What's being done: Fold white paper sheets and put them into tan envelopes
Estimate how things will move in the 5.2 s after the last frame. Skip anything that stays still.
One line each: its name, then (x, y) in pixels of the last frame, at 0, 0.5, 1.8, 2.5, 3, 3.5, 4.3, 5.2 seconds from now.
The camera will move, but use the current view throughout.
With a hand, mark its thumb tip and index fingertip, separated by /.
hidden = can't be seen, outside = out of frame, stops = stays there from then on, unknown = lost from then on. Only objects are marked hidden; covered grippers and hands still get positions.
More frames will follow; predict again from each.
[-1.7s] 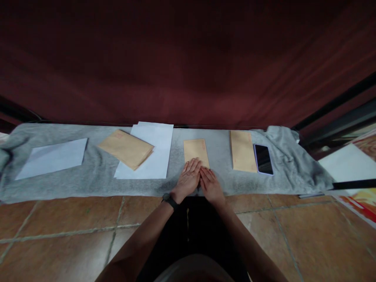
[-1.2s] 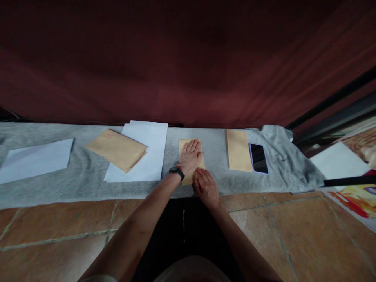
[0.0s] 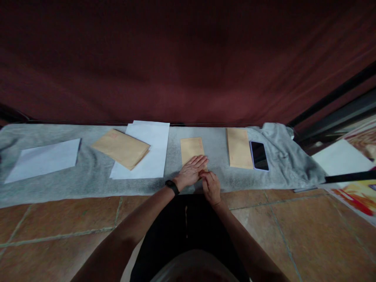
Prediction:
left hand: (203, 172)/(208, 162) (206, 188)/(210, 176) (201, 196)/(206, 185) (201, 195)/(204, 187) (201, 195)/(206, 186) (201, 195)/(206, 185) (201, 194)/(204, 186) (205, 170)/(206, 158)
right hand: (205, 178)/(198, 177) (208, 173)/(202, 169) (190, 156)/(190, 145) (189, 176)/(182, 173) (190, 161)/(185, 153) (191, 155)/(189, 146) (199, 178)/(194, 167) (205, 186)/(198, 180)

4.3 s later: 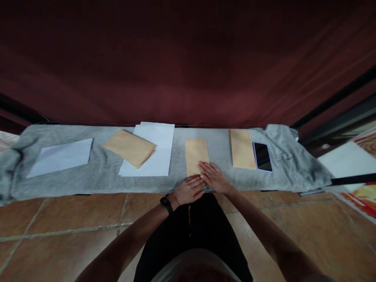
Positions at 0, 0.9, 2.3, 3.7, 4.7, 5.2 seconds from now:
tan envelope: (198, 159) (197, 158) (197, 158) hidden (242, 149) (242, 149)
white paper sheet: (150, 150) (150, 150) (150, 150) (150, 150) (149, 150) (167, 156)
left hand: (204, 193)/(207, 185) (208, 169)/(210, 158) (207, 168)/(209, 158) (200, 194)/(204, 182) (167, 169)/(164, 164) (182, 171)/(184, 166)
right hand: (202, 177)/(197, 166) (208, 185)/(202, 179) (211, 179)/(207, 176) unknown

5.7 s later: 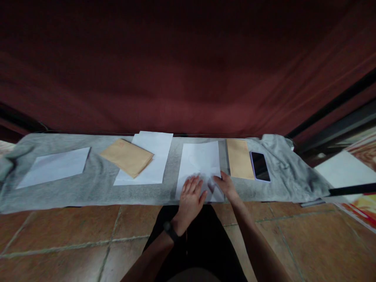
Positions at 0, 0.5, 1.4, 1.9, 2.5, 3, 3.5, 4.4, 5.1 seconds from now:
white paper sheet: (200, 170) (200, 170) (199, 169) (199, 168) (199, 168) (199, 169) (200, 169) (202, 179) (201, 166)
left hand: (206, 192)/(204, 182) (197, 180)/(196, 170) (207, 158)/(205, 150) (200, 153)/(196, 145) (196, 168)/(196, 158) (193, 169)/(190, 159) (189, 198)/(190, 183) (180, 194)/(182, 196) (185, 169)/(181, 158)
right hand: (214, 177)/(211, 175) (205, 175)/(205, 166) (207, 171)/(212, 161) (208, 171)/(213, 161) (205, 170)/(205, 161) (202, 161)/(204, 152) (214, 185)/(214, 174) (223, 194)/(218, 190) (220, 171)/(220, 165)

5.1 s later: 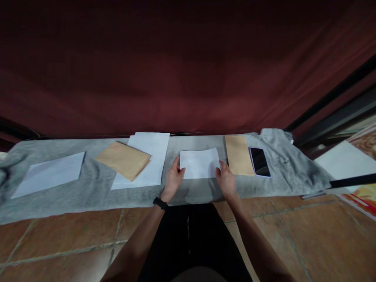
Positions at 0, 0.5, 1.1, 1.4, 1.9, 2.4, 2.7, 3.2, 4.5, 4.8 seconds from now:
left hand: (184, 169)/(179, 157) (182, 172)/(180, 161) (196, 174)/(197, 162) (192, 170)/(188, 159) (184, 169)/(179, 159) (197, 164)/(198, 153) (197, 161)/(196, 152) (188, 162)/(183, 153) unknown
right hand: (219, 169)/(219, 163) (220, 172)/(221, 163) (196, 170)/(197, 162) (200, 169)/(203, 159) (208, 170)/(215, 160) (197, 160)/(197, 155) (199, 160)/(200, 153) (208, 162)/(213, 153) (207, 171)/(208, 161) (198, 188)/(198, 172)

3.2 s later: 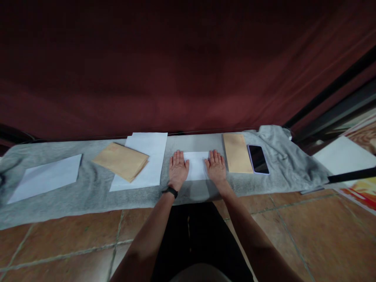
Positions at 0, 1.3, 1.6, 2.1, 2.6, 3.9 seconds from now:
white paper sheet: (197, 165) (199, 166) (201, 168) (199, 167) (202, 158) (198, 171)
right hand: (206, 161)/(211, 152) (206, 170)/(206, 160) (197, 188)/(197, 171) (196, 186)/(195, 170) (212, 163)/(206, 158) (200, 172)/(201, 162)

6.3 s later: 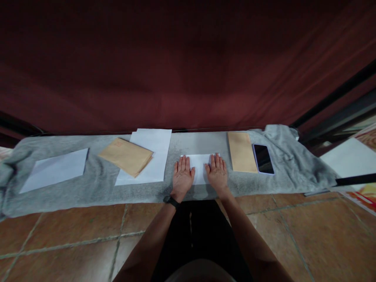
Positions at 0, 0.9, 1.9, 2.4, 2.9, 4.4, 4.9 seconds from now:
left hand: (192, 169)/(188, 158) (203, 164)/(197, 154) (192, 166)/(183, 156) unknown
right hand: (207, 165)/(212, 156) (207, 166)/(212, 156) (205, 168)/(209, 158) (205, 176)/(207, 165) (208, 175)/(211, 164) stops

